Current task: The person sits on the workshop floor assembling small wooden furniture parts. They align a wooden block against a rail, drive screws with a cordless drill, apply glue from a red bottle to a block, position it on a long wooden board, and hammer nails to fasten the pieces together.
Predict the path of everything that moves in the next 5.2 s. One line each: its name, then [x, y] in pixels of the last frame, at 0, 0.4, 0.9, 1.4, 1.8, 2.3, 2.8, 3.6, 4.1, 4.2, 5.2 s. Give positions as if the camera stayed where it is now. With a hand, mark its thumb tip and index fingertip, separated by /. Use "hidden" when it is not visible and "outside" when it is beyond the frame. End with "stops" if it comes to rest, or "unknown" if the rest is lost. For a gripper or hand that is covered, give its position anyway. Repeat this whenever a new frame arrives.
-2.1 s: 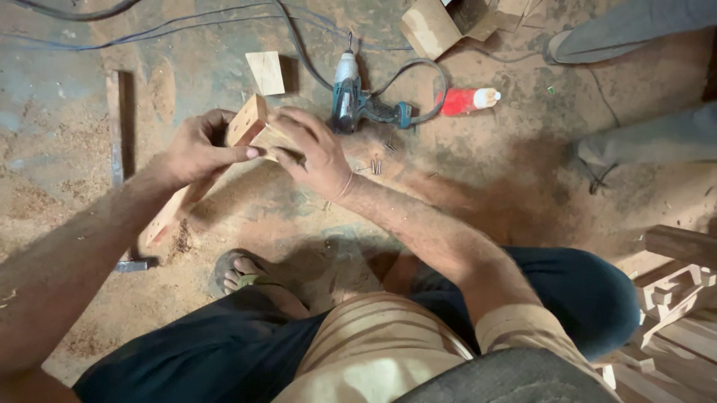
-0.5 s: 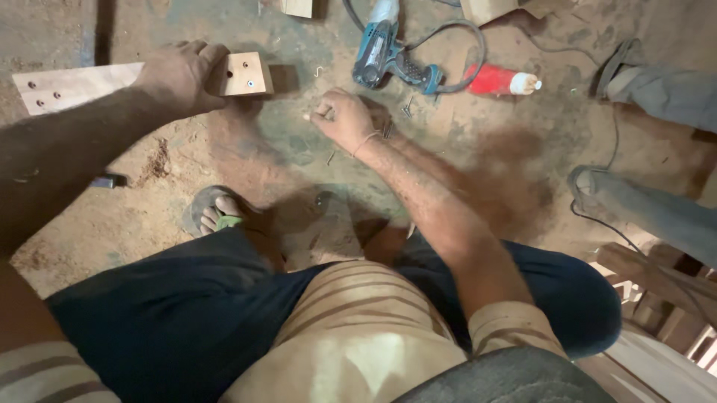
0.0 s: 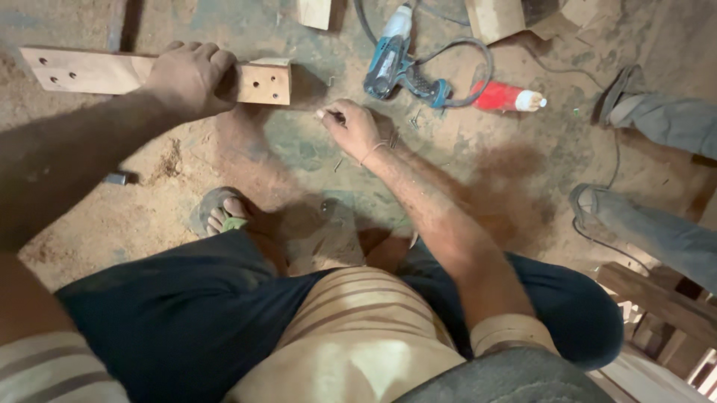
long wooden rail with drilled holes: [155, 76] [159, 32] [163, 42] [211, 73] [252, 107] [251, 101] [251, 93] [229, 97] [228, 98] [230, 98] [228, 106]
tapered wooden block: [273, 63] [301, 51] [299, 47] [336, 86] [337, 103] [329, 94] [328, 82] [318, 66] [322, 72] [323, 71] [325, 90]
left hand: [233, 100]/[228, 61] [261, 76]/[257, 38] [253, 83]/[253, 39] [277, 111]/[292, 53] [307, 111]/[303, 76] [306, 104]/[309, 72] [313, 88]/[308, 69] [300, 64]/[297, 67] [304, 76]/[304, 64] [309, 76]/[307, 67] [306, 97]/[293, 74]
right hand: [322, 119]/[329, 113] [327, 117]/[335, 90] [327, 115]/[336, 86] [318, 117]/[346, 50] [319, 109]/[333, 65] [313, 115]/[335, 59] [311, 101]/[331, 61] [303, 85]/[325, 43] [303, 97]/[328, 46] [308, 94]/[329, 48] [308, 115]/[332, 60]

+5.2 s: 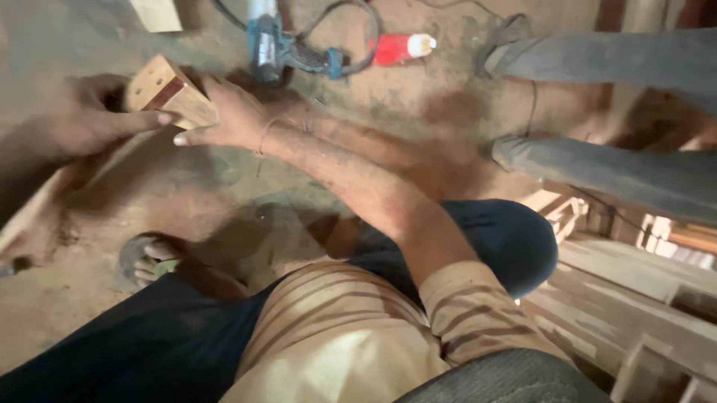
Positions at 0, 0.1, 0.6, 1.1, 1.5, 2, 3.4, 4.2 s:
long wooden rail with drilled holes: [81, 162] [87, 138] [13, 123] outside outside outside outside outside
metal screw: hidden hidden hidden [314, 101] [197, 68] [109, 64] [80, 63] [115, 60]
left hand: [170, 123]/[151, 102] [162, 127]/[132, 92] [139, 118]/[109, 68] [117, 123]/[73, 57] [118, 129]/[83, 68] [93, 113]/[87, 98] [89, 106]/[81, 93] [102, 119]/[82, 91]
right hand: [180, 142]/[187, 74] [213, 135]/[208, 72] [308, 88]/[322, 79] [306, 95]/[322, 89] [198, 70]/[187, 63] [99, 62]/[80, 36] [57, 52]/[78, 40] [161, 58]/[140, 37]

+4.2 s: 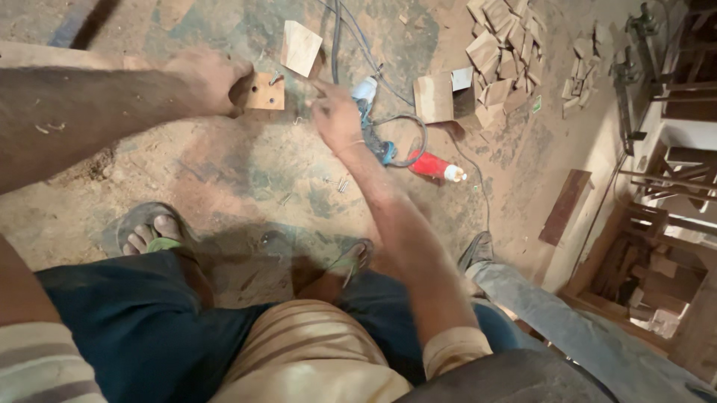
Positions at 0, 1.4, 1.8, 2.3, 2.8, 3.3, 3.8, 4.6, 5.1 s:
long wooden rail with drilled holes: [134, 67] [150, 69] [131, 68] [125, 67] [122, 66] [119, 64] [120, 66] [127, 68] [141, 30]
blue power drill: [369, 118] [369, 118] [357, 117] [380, 91] [335, 61] [328, 52] [312, 61] [305, 60] [304, 59]
metal screw: [276, 81] [264, 69] [263, 76] [265, 75] [264, 73] [267, 72] hidden hidden [264, 81]
left hand: [237, 110]/[234, 85] [278, 72]/[269, 62] [273, 82]/[269, 70] [273, 84]/[269, 81] [272, 82]/[268, 74] [274, 79]/[266, 71] [273, 83]/[273, 72] [276, 86]/[273, 68] [249, 118]/[244, 69]
right hand: [310, 97]/[306, 79] [283, 101]/[283, 61] [358, 141]/[374, 103] [367, 114]/[377, 96] [342, 102]/[345, 95] [339, 93]/[342, 86] [329, 98]/[336, 87] [321, 96]/[329, 85] [324, 100]/[330, 92]

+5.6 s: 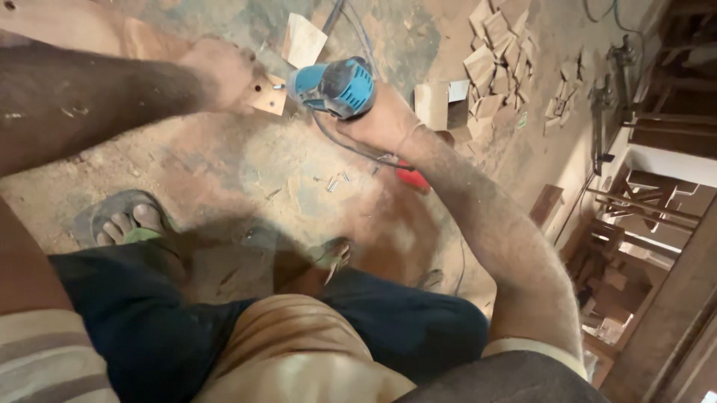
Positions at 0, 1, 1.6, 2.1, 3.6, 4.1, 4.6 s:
long wooden rail with drilled holes: [137, 45] [141, 29] [137, 28] [138, 26] [224, 98] [187, 85] [248, 112]
blue power drill: [334, 88] [328, 72] [323, 73] [320, 80] [384, 147] stops
metal screw: hidden hidden hidden hidden [358, 184] [353, 183] [352, 93]
left hand: [252, 117]/[249, 68] [247, 100]/[246, 56] [253, 86]/[248, 56] [253, 83]/[256, 53] [255, 129]/[259, 78] [270, 125]/[263, 63] [351, 75]/[351, 62]
right hand: [335, 124]/[340, 105] [322, 102]/[330, 86] [323, 106]/[333, 90] [333, 108]/[342, 97] [362, 167]/[371, 160] [350, 177]/[360, 170] [352, 104]/[363, 95]

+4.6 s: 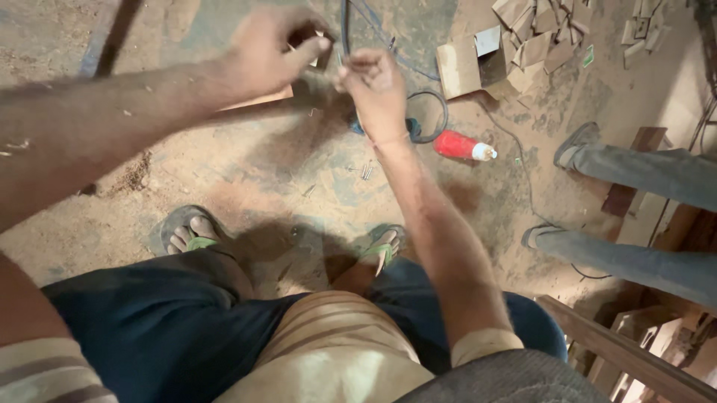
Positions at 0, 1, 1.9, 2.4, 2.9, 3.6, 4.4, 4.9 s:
long wooden rail with drilled holes: [230, 103] [146, 97] [138, 91] [120, 95] [115, 100] [111, 100] [97, 98] [99, 95]
blue power drill: [381, 123] [371, 101] [318, 55] [285, 52] [254, 59] [246, 56] [229, 45] [222, 42]
metal screw: [341, 62] [239, 73] [252, 75] [247, 73] hidden hidden hidden hidden
left hand: [322, 39]/[322, 25] [246, 76]/[243, 65] [256, 81]/[251, 73] [252, 79]/[244, 70] [253, 81]/[243, 72] [249, 83]/[243, 71] [243, 75]/[235, 58] [245, 78]/[237, 64]
right hand: [344, 74]/[354, 61] [376, 126]/[393, 89] [336, 93]/[335, 49] [312, 90]/[308, 63] [298, 94]/[300, 77] [291, 92]/[302, 77] [279, 82]/[287, 67] [277, 80]/[287, 66]

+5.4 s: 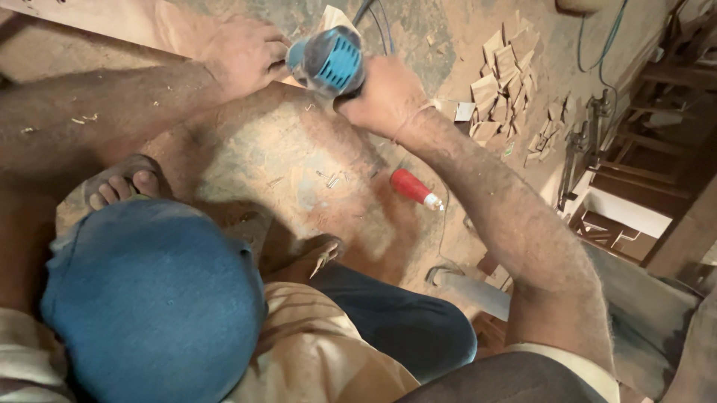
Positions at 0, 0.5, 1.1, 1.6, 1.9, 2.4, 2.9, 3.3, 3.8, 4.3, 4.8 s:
long wooden rail with drilled holes: [151, 26] [157, 19] [158, 21] [158, 18] [156, 15] [150, 14] [144, 13] [142, 9] [138, 21] [151, 32] [213, 66]
blue power drill: [328, 63] [336, 68] [332, 62] [323, 70] [323, 69] [322, 70] [321, 75] [322, 79] [395, 87] [350, 114] [352, 112]
left hand: [296, 69]/[293, 53] [272, 93]/[280, 43] [269, 92]/[286, 43] [276, 98]/[268, 59] [275, 102]/[276, 52] [265, 96]/[262, 56] [259, 91]/[264, 59] [256, 90]/[257, 67] [251, 89]/[267, 45] [258, 86]/[271, 33] outside/[291, 8]
right hand: [342, 101]/[352, 91] [345, 103]/[351, 95] [345, 99]/[354, 90] [338, 107]/[348, 94] [339, 105]/[347, 93] [337, 106]/[349, 94] [334, 110]/[349, 101] [331, 108]/[345, 101] [378, 117]/[386, 101] [353, 136]/[366, 105] [343, 120]/[359, 103]

